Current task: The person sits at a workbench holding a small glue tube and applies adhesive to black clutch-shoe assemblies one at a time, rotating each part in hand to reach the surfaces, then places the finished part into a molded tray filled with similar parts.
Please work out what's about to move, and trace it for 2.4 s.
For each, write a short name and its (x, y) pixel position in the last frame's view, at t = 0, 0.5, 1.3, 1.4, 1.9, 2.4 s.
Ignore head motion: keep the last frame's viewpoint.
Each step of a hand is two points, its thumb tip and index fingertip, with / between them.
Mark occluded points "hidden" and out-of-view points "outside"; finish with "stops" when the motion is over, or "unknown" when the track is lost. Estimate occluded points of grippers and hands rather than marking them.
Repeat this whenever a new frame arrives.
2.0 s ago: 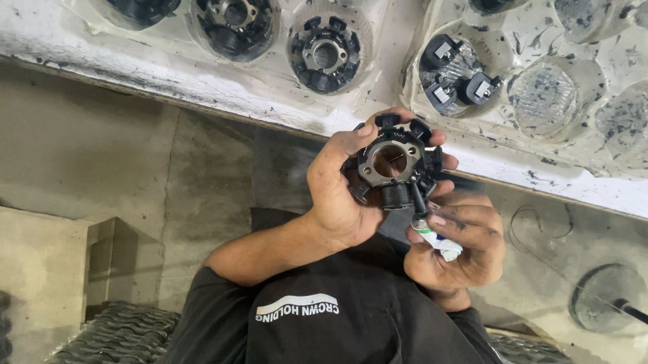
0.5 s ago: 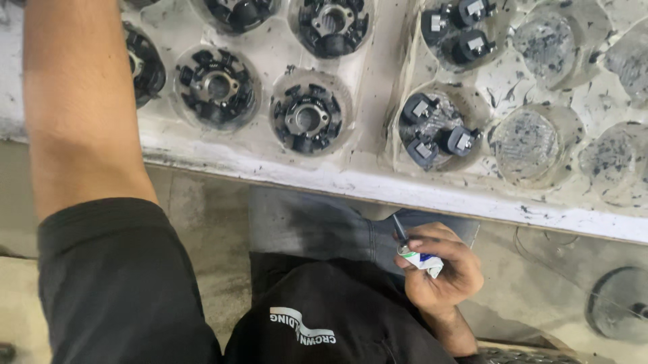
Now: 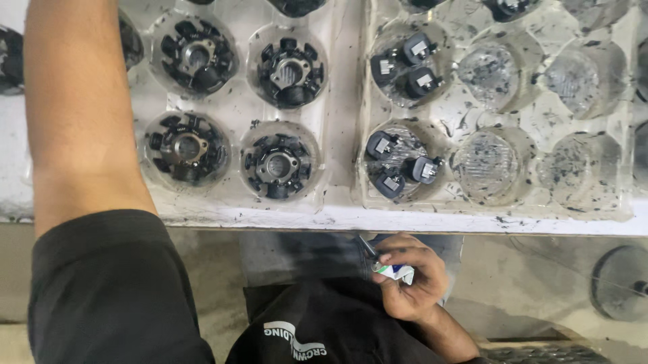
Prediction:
small glue tube with black nozzle: (390, 270) (399, 269) (389, 282) (391, 281) (392, 288) (392, 295)
black round clutch-shoe assembly: hidden (205, 27) (335, 239) (344, 240) (354, 250) (344, 238)
right hand: (379, 264)/(390, 256) (387, 268)/(403, 255) (385, 274)/(383, 265) (385, 272)/(385, 264) (387, 289)/(388, 272) (382, 288)/(387, 275)

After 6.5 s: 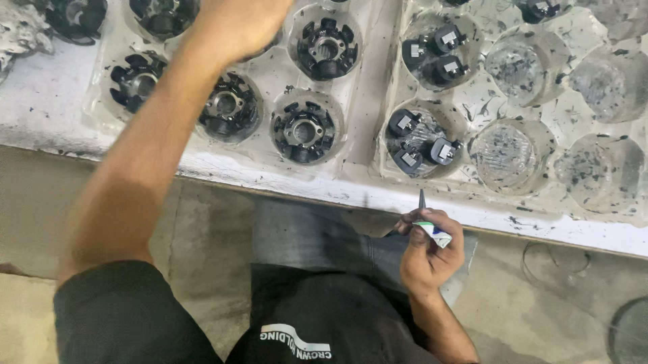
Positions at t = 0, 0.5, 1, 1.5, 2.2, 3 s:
small glue tube with black nozzle: (429, 229) (426, 262) (416, 284) (419, 282) (418, 290) (433, 294)
black round clutch-shoe assembly: hidden (310, 148) (379, 212) (376, 224) (377, 214) (381, 218)
left hand: (307, 26)/outside (268, 164)/(315, 104) (366, 215)/(396, 197) (376, 231)/(406, 213) (360, 213)/(393, 199) (351, 187)/(388, 197)
right hand: (416, 230)/(425, 214) (417, 269)/(425, 243) (404, 275)/(405, 271) (405, 276)/(405, 271) (402, 277)/(403, 275) (410, 285)/(419, 274)

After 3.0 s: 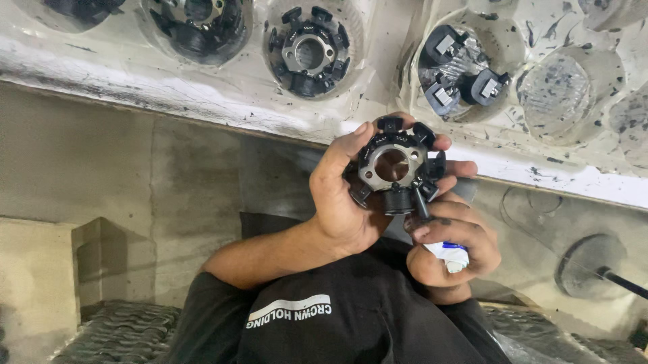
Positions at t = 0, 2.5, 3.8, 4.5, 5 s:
small glue tube with black nozzle: (441, 248) (397, 217) (439, 214) (442, 210) (436, 215)
left hand: (360, 126)/(404, 140) outside (351, 149)/(385, 125) (369, 164)/(401, 134) (367, 163)/(397, 136)
right hand: (418, 238)/(427, 226) (375, 215)/(392, 200) (424, 207)/(440, 195) (428, 208)/(445, 194) (425, 208)/(437, 198)

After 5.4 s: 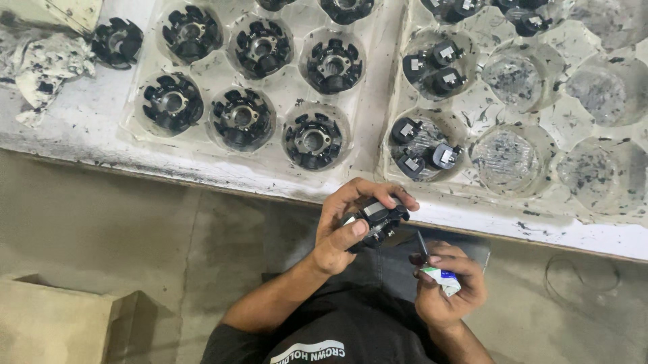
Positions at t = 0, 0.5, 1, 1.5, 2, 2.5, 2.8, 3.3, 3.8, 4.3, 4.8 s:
small glue tube with black nozzle: (438, 276) (431, 281) (420, 282) (414, 283) (416, 283) (418, 284) (420, 283) (423, 284) (418, 287) (414, 289) (415, 295)
black round clutch-shoe assembly: (375, 222) (376, 227) (373, 230) (374, 231) (375, 230) (375, 234) stops
left hand: (363, 224)/(388, 204) (360, 228)/(386, 207) (357, 230)/(381, 209) (356, 229)/(379, 210) (357, 228)/(380, 211) (353, 229)/(383, 211) (341, 219)/(384, 212) (354, 225)/(387, 211) (359, 231)/(384, 215) stops
right hand: (425, 269)/(438, 261) (418, 271)/(430, 266) (411, 275)/(419, 268) (404, 276)/(411, 268) (407, 276)/(415, 268) (408, 275)/(416, 268) (410, 275)/(416, 267) (414, 276)/(420, 268) (406, 278)/(416, 273) (403, 276)/(411, 274) (402, 284)/(410, 280)

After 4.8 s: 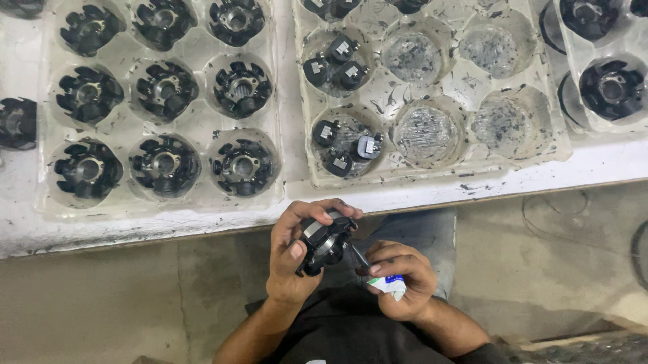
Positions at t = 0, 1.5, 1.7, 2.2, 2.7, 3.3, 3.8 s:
small glue tube with black nozzle: (385, 283) (398, 278) (401, 280) (396, 290) (403, 292) (404, 296) (422, 293)
black round clutch-shoe assembly: (324, 242) (321, 240) (321, 239) (326, 240) (333, 245) (335, 235) (339, 237)
left hand: (300, 242)/(327, 219) (294, 244)/(325, 214) (296, 245)/(327, 214) (320, 257)/(342, 225) (334, 258)/(355, 228) (325, 245)/(348, 219) (299, 224)/(337, 205)
right hand: (371, 276)/(377, 270) (387, 267)/(384, 264) (392, 271)/(386, 265) (384, 283)/(380, 279) (393, 290)/(385, 281) (390, 294)/(384, 284) (401, 285)/(408, 284)

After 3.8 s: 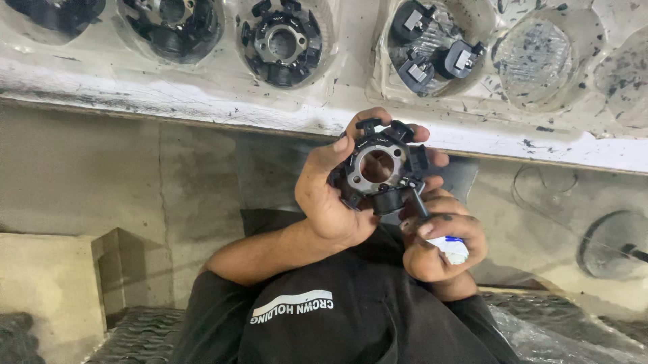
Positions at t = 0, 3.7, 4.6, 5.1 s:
small glue tube with black nozzle: (444, 245) (444, 185) (430, 229) (428, 232)
right hand: (425, 232)/(430, 232) (435, 179)/(448, 169) (413, 220)/(411, 211) (414, 219)/(409, 213)

